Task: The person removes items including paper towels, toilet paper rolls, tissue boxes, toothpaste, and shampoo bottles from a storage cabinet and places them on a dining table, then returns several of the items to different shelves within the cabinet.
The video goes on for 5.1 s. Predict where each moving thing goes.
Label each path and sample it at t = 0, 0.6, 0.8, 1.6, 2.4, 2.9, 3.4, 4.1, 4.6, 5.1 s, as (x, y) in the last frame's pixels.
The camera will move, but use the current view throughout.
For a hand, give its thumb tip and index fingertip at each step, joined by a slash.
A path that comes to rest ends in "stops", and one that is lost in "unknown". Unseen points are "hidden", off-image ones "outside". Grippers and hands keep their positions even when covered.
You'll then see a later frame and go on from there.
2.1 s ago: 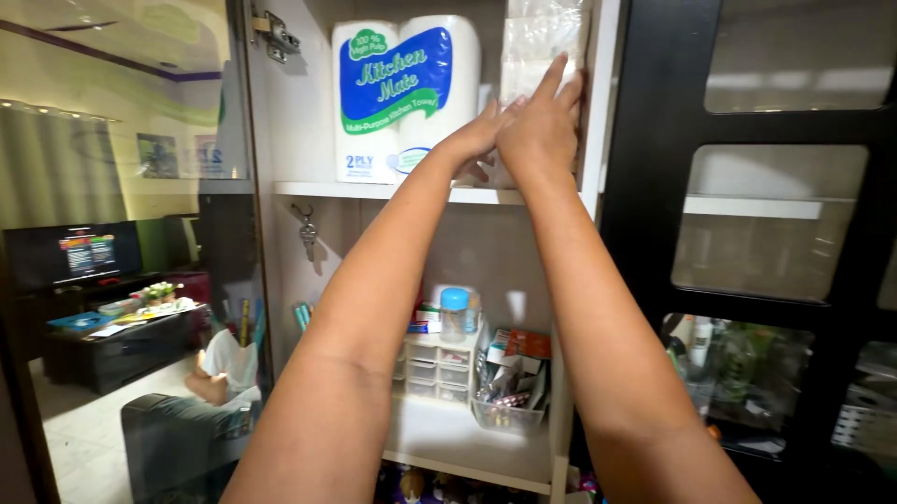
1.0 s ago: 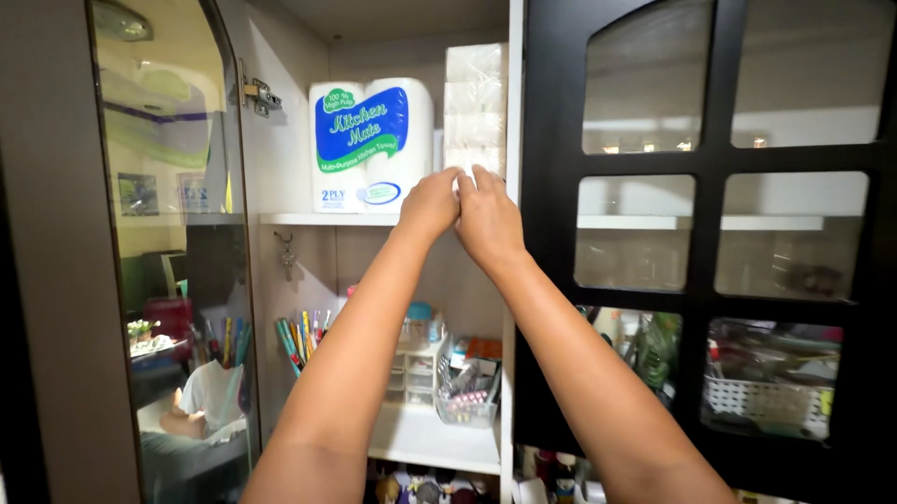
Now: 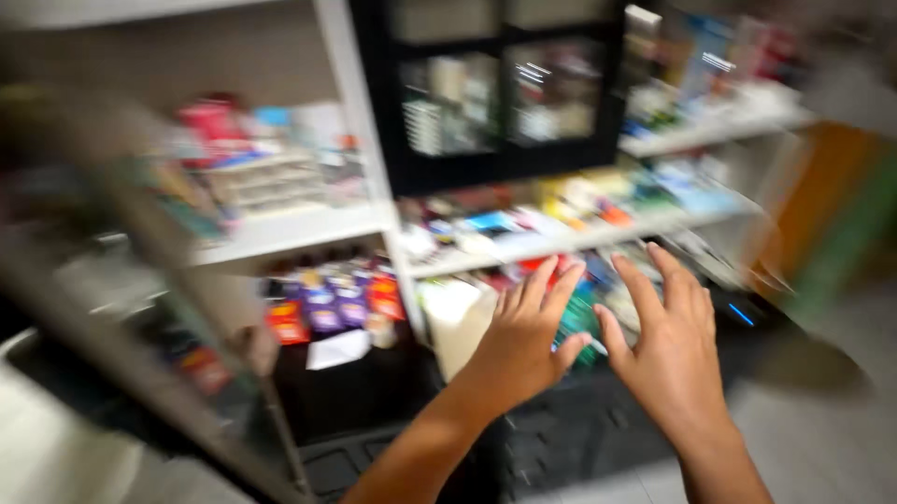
white cotton roll pack with red label: hidden hidden hidden hidden hidden hidden outside outside (643, 501) (556, 449)

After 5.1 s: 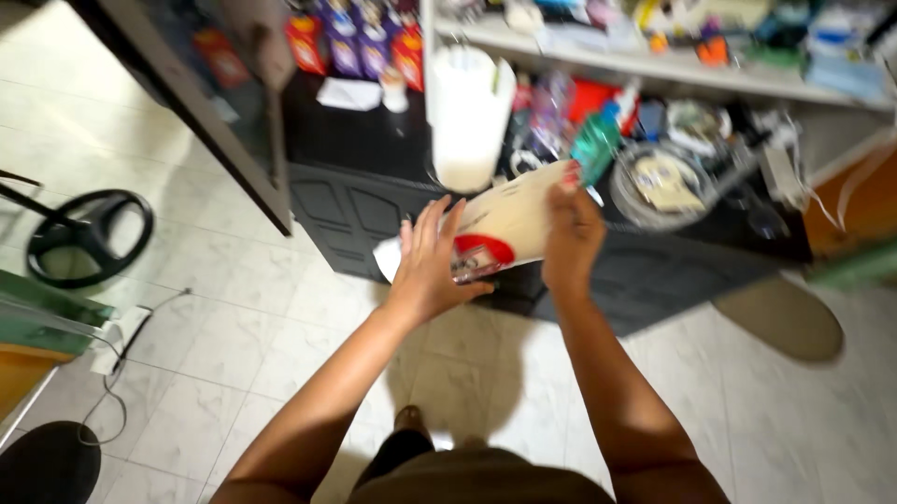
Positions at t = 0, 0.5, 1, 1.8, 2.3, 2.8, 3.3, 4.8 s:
white cotton roll pack with red label: (493, 228) outside outside outside outside outside outside outside
left hand: (488, 293)/(458, 206) outside outside unknown
right hand: (556, 188)/(549, 192) outside outside outside outside outside outside outside

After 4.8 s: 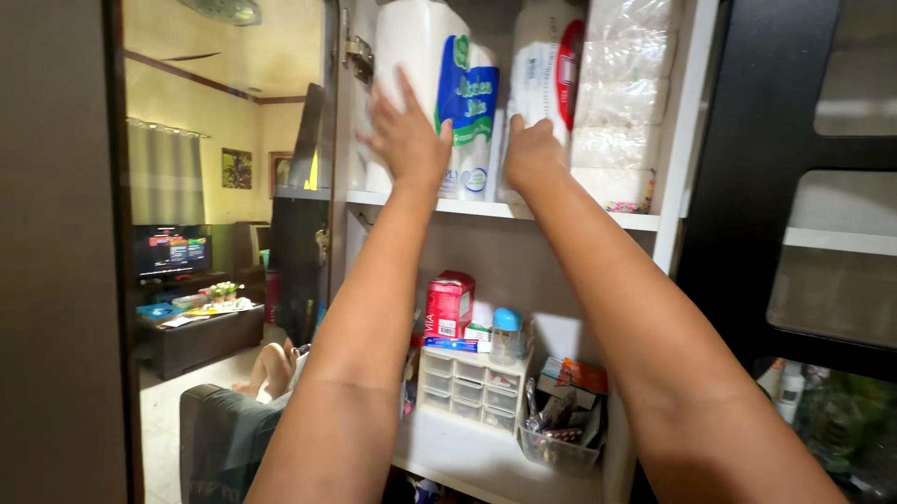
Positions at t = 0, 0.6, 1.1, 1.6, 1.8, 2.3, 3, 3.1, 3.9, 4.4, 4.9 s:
Kitchen Mate paper towel pack: (437, 104) (430, 107) (430, 107) (437, 99) (425, 92) (458, 99) (458, 99) (458, 99) (458, 99) (458, 99) hidden
white cotton roll pack with red label: (542, 95) (536, 101) (545, 96) (543, 100) (543, 100) (544, 94) (557, 90) (555, 85) (677, 104) (677, 104) hidden
left hand: (448, 125)/(407, 63) (513, 170)/(517, 109) (521, 136)/(534, 105) (447, 141)/(367, 83) (448, 135)/(374, 77) (509, 126)/(494, 78) (538, 182)/(559, 125) (540, 177)/(548, 135) (536, 201)/(536, 165) (593, 434)/(551, 340) unknown
right hand: (514, 165)/(522, 123) (553, 175)/(560, 163) (539, 173)/(538, 162) (452, 170)/(468, 128) (426, 163)/(459, 126) (518, 152)/(525, 137) (555, 165)/(557, 143) (563, 163)/(565, 140) (553, 216)/(560, 186) (618, 431)/(629, 344) unknown

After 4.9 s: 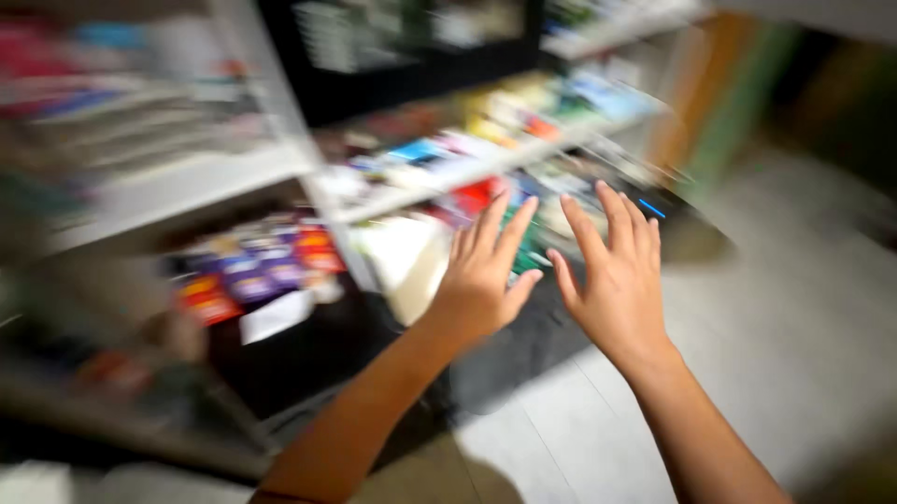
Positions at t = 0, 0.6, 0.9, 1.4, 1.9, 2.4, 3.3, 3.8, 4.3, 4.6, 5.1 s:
left hand: (537, 276)/(528, 200) outside outside outside unknown
right hand: (552, 256)/(565, 200) outside outside unknown

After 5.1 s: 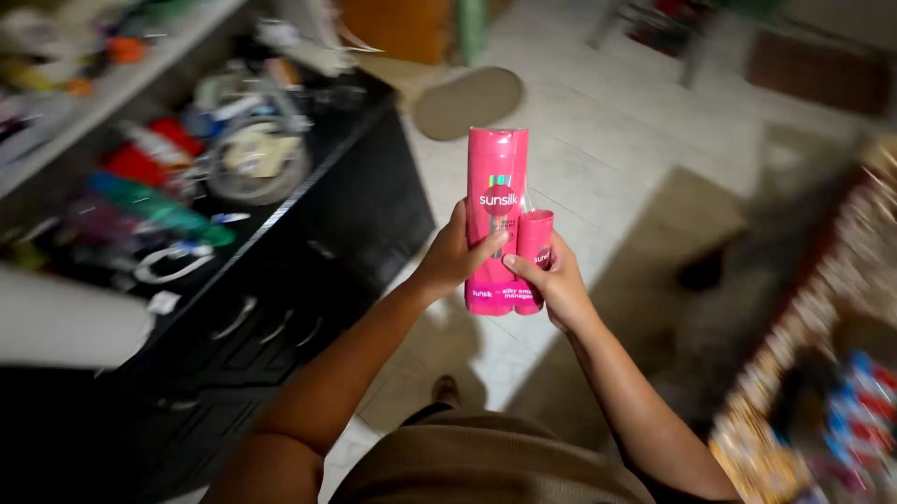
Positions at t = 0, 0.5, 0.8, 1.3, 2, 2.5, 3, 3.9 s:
pink Sunsilk shampoo bundle: (503, 224) (229, 49) outside hidden outside outside outside outside
left hand: (502, 236)/(487, 201) (243, 110)/(232, 85) outside unknown
right hand: (508, 258)/(515, 233) (265, 95)/(258, 67) outside unknown

